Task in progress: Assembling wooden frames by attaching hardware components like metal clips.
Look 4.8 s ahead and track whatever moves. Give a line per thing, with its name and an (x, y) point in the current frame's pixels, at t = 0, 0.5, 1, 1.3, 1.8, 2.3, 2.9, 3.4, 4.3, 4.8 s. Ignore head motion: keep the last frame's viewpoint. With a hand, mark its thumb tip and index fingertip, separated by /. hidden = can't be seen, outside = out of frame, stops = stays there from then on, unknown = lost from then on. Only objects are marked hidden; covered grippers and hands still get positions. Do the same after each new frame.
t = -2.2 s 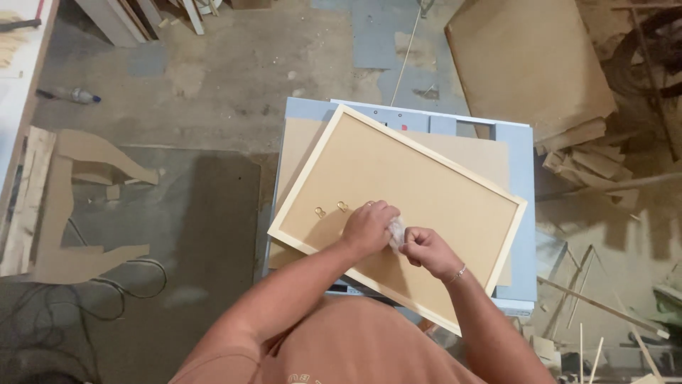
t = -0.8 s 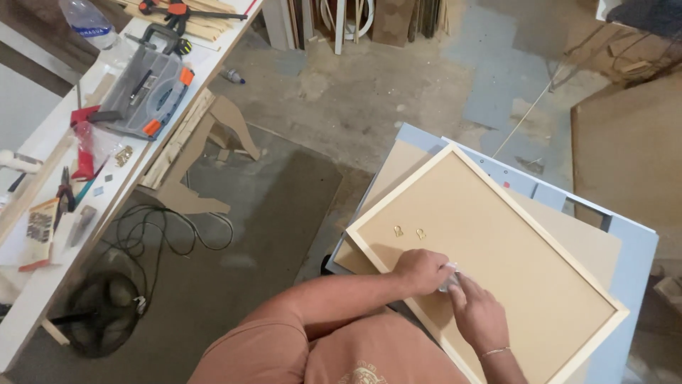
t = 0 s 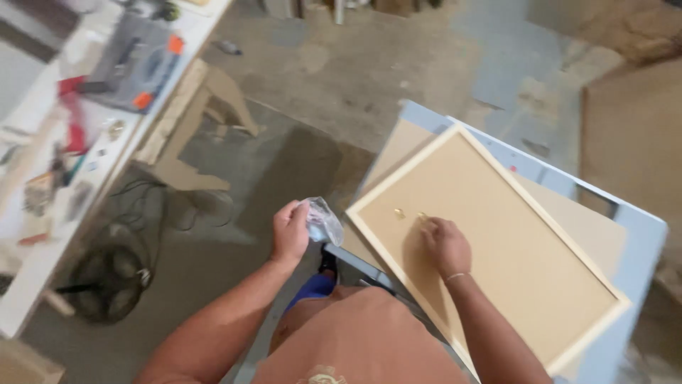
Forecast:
wooden frame with backing board: (485, 251) (485, 251) (485, 251) (485, 251) (485, 251) (479, 235) (475, 246) (477, 248) (478, 242) (478, 242)
small clear plastic bag: (323, 222) (151, 155) (80, 152) (76, 142) hidden hidden hidden hidden hidden hidden
brass hanger clip: (423, 219) hidden hidden hidden hidden hidden hidden hidden (386, 217) (387, 219)
left hand: (305, 207)/(310, 212) (130, 158)/(134, 156) (57, 162)/(59, 163) (86, 163)/(68, 170) (281, 190)/(280, 189) (365, 214)/(361, 205) (366, 205)/(359, 209) (365, 209)/(357, 209) (383, 208)/(386, 206) (385, 215)/(387, 207)

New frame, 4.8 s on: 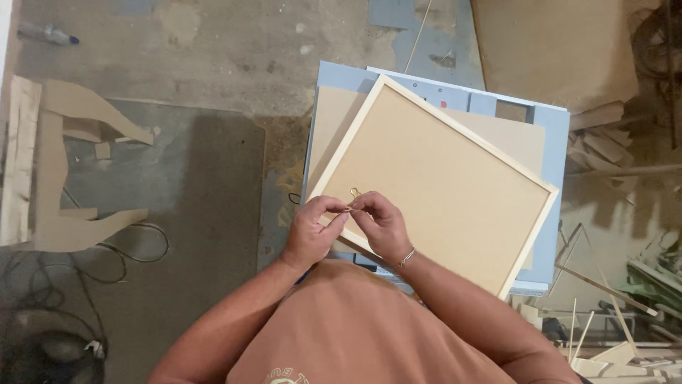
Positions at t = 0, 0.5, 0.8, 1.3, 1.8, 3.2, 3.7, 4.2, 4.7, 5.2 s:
brass hanger clip: (347, 210) (345, 210) (319, 197) (315, 195) (315, 194) (308, 193) (307, 196) (307, 197) (308, 197) (305, 207)
left hand: (347, 213)/(346, 205) (337, 208)/(342, 210) (319, 195)/(321, 201) (312, 191)/(310, 195) (311, 196)/(310, 194) (304, 192)/(307, 191) (301, 196)/(304, 196) (301, 196)/(304, 197) (302, 196)/(304, 196) (303, 206)/(306, 209)
right hand: (351, 212)/(354, 207) (353, 212)/(352, 215) (341, 220)/(338, 208) (328, 217)/(318, 198) (327, 219)/(317, 201) (321, 216)/(311, 203) (320, 217)/(309, 205) (318, 215)/(308, 202) (320, 223)/(309, 203) (340, 231)/(343, 204)

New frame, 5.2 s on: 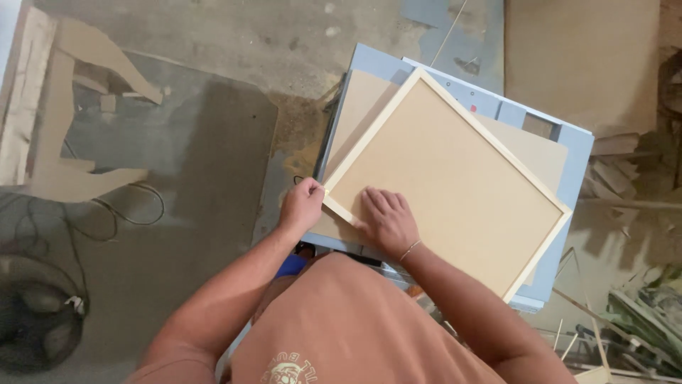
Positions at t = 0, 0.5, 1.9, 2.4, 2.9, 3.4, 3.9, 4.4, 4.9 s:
wooden frame with backing board: (445, 190) (448, 192) (449, 195) (451, 198) (453, 198) (451, 197) (452, 196) (451, 197) (461, 197)
brass hanger clip: (325, 193) (332, 195) (324, 183) (325, 178) (325, 173) (327, 180) stops
left hand: (323, 192)/(324, 195) (329, 193)/(330, 198) (322, 184)/(324, 185) (324, 172)/(324, 175) (323, 168)/(321, 170) (323, 177)/(323, 178) (322, 179)/(323, 180) stops
right hand: (356, 223)/(363, 195) (379, 239)/(385, 235) (369, 241)/(382, 233) (378, 244)/(394, 235) (380, 245)/(395, 237) (373, 243)/(389, 236) (371, 243)/(388, 236) (367, 241)/(381, 232) (338, 212)/(331, 191)

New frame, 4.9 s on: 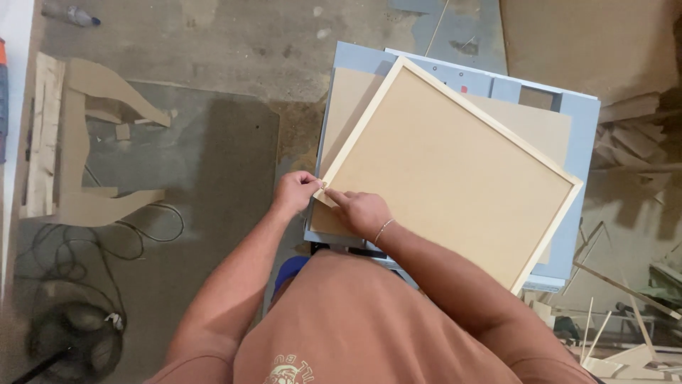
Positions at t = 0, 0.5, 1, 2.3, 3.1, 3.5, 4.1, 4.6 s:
brass hanger clip: hidden hidden hidden (383, 167) (408, 78) (392, 58) (400, 74) (401, 69)
left hand: (320, 184)/(319, 184) (321, 183)/(319, 183) (320, 183)/(319, 182) (324, 191)/(318, 180) (328, 194)/(322, 189) (329, 193)/(322, 192) (323, 194)/(321, 193) (319, 202)/(317, 200)
right hand: (336, 211)/(328, 191) (338, 208)/(326, 189) (339, 208)/(325, 188) (389, 170)/(387, 167) (402, 85)/(404, 85) (392, 84)/(394, 70) (401, 79)/(398, 72) (404, 75)/(404, 68)

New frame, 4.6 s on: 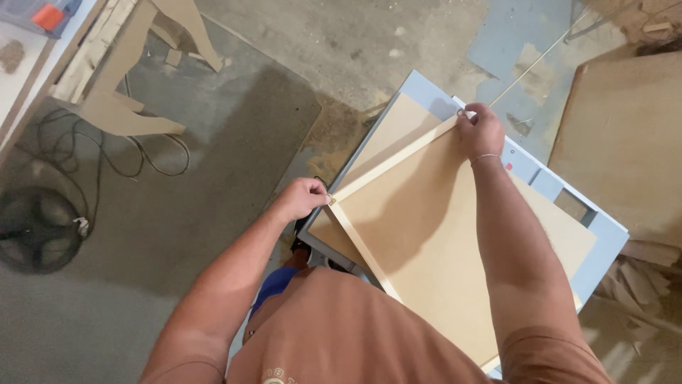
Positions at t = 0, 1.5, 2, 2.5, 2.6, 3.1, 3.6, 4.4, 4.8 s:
left hand: (326, 200)/(326, 197) (325, 203)/(325, 199) (331, 200)/(331, 197) (333, 198)/(333, 197) (332, 198)/(333, 196) (333, 198)/(334, 198) (331, 189)/(332, 195) stops
right hand: (461, 119)/(464, 112) (463, 118)/(465, 115) (461, 121)/(463, 117) (462, 121)/(463, 117) (461, 122)/(463, 118) (459, 123)/(462, 117) (379, 195)/(379, 185) (336, 219)/(336, 202) (340, 215)/(336, 202)

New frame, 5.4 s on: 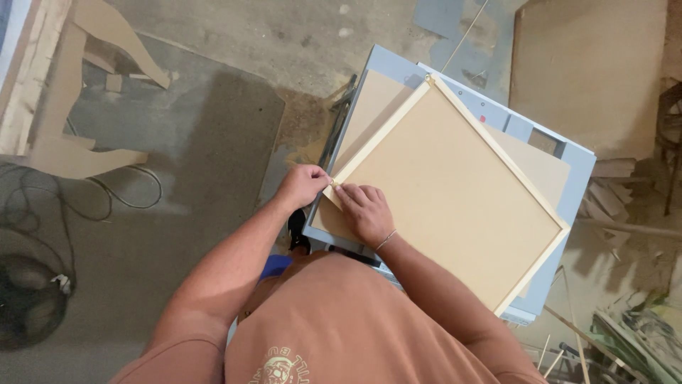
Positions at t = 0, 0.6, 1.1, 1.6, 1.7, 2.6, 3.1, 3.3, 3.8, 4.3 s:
left hand: (327, 180)/(329, 181) (327, 182)/(329, 182) (326, 183)/(328, 183) (325, 181)/(328, 182) (326, 181)/(328, 182) (302, 201)/(298, 216) (322, 257)/(317, 265) (315, 256)/(313, 268) (251, 241)/(246, 259) (106, 202)/(107, 215)
right hand: (344, 204)/(337, 191) (345, 204)/(338, 191) (344, 204)/(338, 190) (344, 202)/(339, 187) (344, 202)/(339, 187) (360, 236)/(372, 241) (363, 242)/(362, 217) (364, 244)/(364, 226) (347, 222)/(344, 215) (193, 197)/(200, 194)

